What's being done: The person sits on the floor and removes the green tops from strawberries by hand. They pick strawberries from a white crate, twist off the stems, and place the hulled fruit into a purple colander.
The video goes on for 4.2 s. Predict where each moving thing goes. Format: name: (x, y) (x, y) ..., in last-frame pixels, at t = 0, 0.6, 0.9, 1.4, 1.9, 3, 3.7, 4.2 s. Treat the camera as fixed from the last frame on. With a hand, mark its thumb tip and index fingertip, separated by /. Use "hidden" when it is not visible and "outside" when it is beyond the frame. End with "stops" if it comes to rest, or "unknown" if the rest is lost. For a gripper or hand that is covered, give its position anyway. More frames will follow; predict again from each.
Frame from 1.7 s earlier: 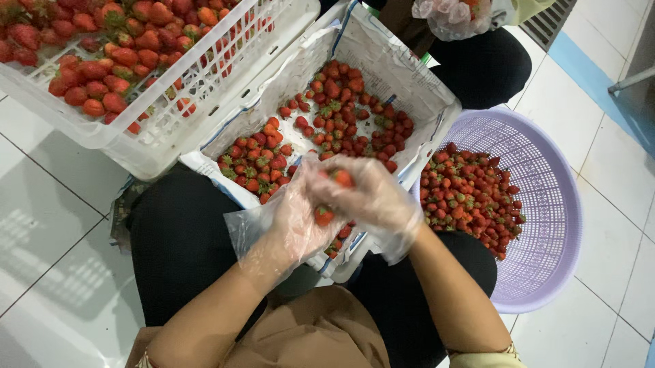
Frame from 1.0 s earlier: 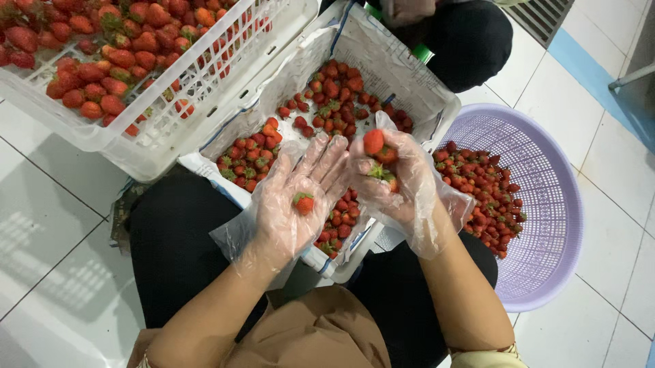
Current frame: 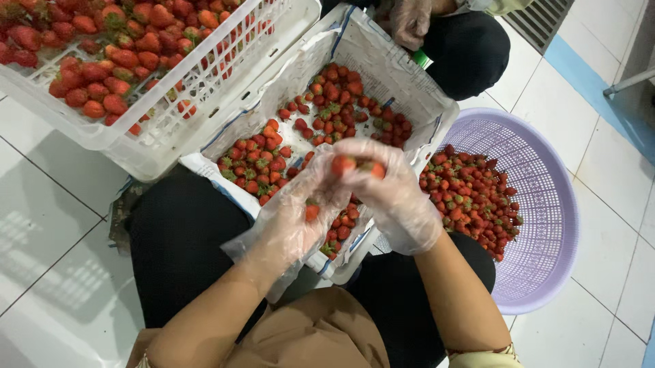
small bunch of strawberries: (357, 167) (314, 33) (342, 194) (363, 193) hidden (376, 172) (383, 177) hidden
strawberry with green top: (311, 212) (292, 185) (297, 197) (351, 166) hidden (316, 165) hidden hidden
left hand: (312, 171)/(325, 158) (266, 141)/(294, 120) (269, 147)/(306, 125) (268, 151)/(307, 133) (343, 180)/(345, 164) (298, 164)/(314, 156) (312, 174)/(332, 172) (219, 132)/(238, 116)
right hand: (346, 175)/(338, 150) outside/(283, 7) (308, 199)/(297, 180) (366, 152)/(346, 178) (348, 159)/(341, 194) (356, 166)/(345, 161) (360, 176)/(352, 166) (449, 153)/(471, 128)

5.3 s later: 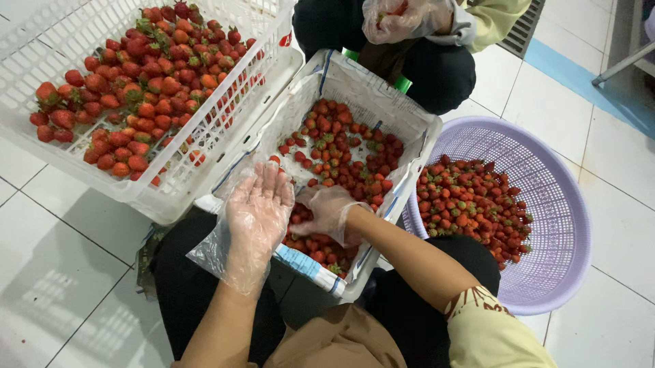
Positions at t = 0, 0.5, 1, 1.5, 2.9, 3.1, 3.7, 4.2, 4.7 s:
handful of strawberries: hidden hidden hidden hidden hidden (324, 190) (301, 205) (297, 204) (305, 204)
large red strawberry: hidden hidden hidden hidden hidden hidden hidden (311, 193) (346, 177)
left hand: (247, 178)/(261, 164) (251, 177)/(263, 164) (255, 179)/(266, 167) (257, 179)/(267, 168) (253, 175)/(262, 162) (252, 177)/(263, 164) (285, 180)/(303, 167) (282, 179)/(298, 170) (292, 183)/(308, 174)
right hand: (296, 231)/(301, 199) (293, 223)/(303, 203) (290, 222)/(297, 210) (291, 214)/(302, 208) (301, 218)/(306, 213) (304, 181)/(307, 179) (298, 217)/(286, 197) (325, 207)/(321, 192) (353, 164)/(337, 164)

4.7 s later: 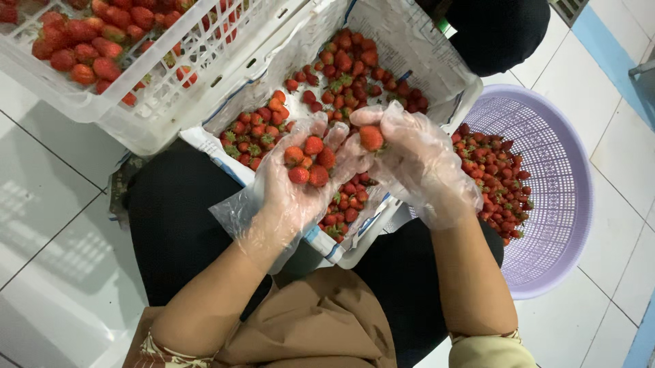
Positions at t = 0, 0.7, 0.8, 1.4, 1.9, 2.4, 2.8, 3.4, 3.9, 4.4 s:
handful of strawberries: (309, 162) (320, 177) (320, 185) (305, 160) (311, 164) (312, 162) (315, 162) (324, 175) (318, 174) (307, 173)
large red strawberry: (370, 138) (322, 156) hidden hidden hidden hidden hidden hidden hidden hidden
red strawberry with leafy cap: hidden hidden hidden hidden (382, 129) (395, 130) (391, 126) (396, 142) (400, 157) (388, 151)
left hand: (298, 133)/(318, 124) (311, 152)/(332, 145) (312, 151)/(334, 146) (291, 133)/(312, 119) (296, 130)/(324, 114) (299, 133)/(324, 113) (303, 132)/(330, 113) (316, 141)/(343, 127) (310, 137)/(341, 118) (301, 136)/(330, 115)
right hand: (383, 122)/(361, 119) (306, 169)/(311, 158) (302, 168)/(308, 161) outside (410, 121)/(381, 97) (410, 108)/(388, 110) (402, 109)/(391, 118) (352, 122)/(347, 140) (401, 108)/(379, 132) (373, 109)/(357, 133)

